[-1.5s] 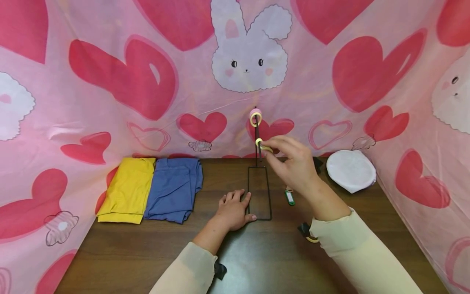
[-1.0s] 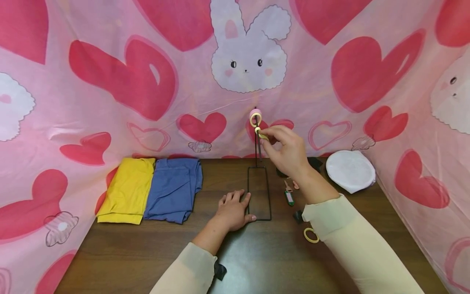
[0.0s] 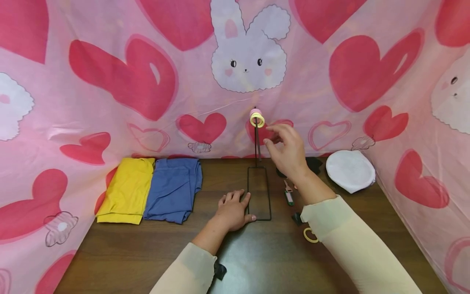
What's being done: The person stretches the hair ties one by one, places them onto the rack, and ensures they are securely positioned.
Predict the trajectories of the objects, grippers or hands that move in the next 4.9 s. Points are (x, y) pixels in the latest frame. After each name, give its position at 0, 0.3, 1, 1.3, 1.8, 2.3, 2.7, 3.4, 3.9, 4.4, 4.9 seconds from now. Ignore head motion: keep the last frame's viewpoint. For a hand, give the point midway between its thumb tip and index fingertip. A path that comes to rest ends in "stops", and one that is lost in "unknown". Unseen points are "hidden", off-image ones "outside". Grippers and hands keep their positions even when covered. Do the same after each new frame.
yellow hair tie: (311, 235) (311, 235) (311, 235) (311, 235) (311, 235) (311, 235) (311, 235) (311, 234) (306, 231) (296, 222) (283, 211)
right hand: (266, 134) (271, 145) (288, 175) (292, 185) (300, 199) (307, 211) (310, 226) (311, 234) (306, 228) (297, 220) (286, 212)

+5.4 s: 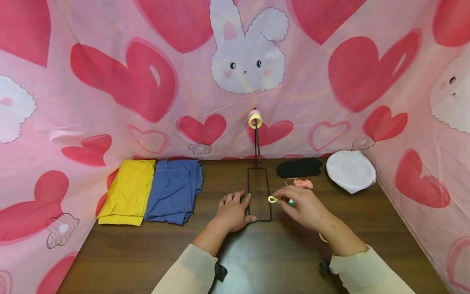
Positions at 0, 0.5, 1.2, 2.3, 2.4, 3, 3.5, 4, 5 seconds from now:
yellow hair tie: (273, 199) (267, 186) (265, 171) (261, 158) (261, 157) (260, 149) (260, 142) (260, 134) (255, 123)
right hand: (277, 202) (272, 188) (271, 175) (267, 165) (267, 163) (264, 155) (262, 147) (261, 138) (266, 132)

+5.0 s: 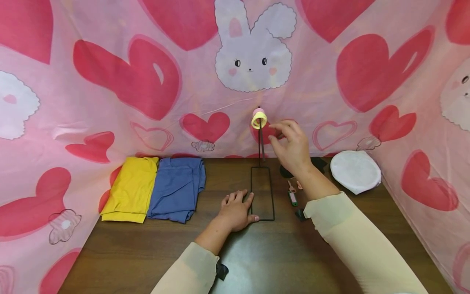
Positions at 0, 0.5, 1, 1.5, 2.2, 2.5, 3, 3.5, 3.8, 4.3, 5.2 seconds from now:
yellow hair tie: (329, 236) (329, 236) (329, 236) (329, 236) (329, 236) (329, 236) (329, 236) (330, 237) (327, 234) (314, 225) (287, 195)
right hand: (270, 131) (280, 148) (289, 169) (297, 191) (313, 216) (320, 224) (326, 236) (328, 237) (325, 234) (314, 227) (290, 196)

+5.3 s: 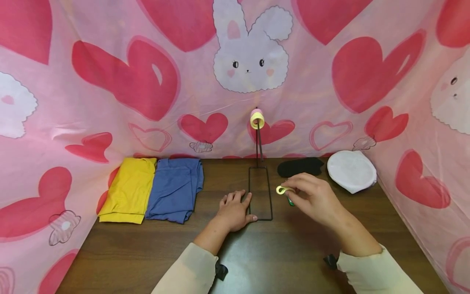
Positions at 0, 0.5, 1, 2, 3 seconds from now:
yellow hair tie: (283, 189) (276, 173) (269, 164) (263, 145) (260, 124)
right hand: (285, 192) (279, 175) (272, 166) (264, 146) (263, 126)

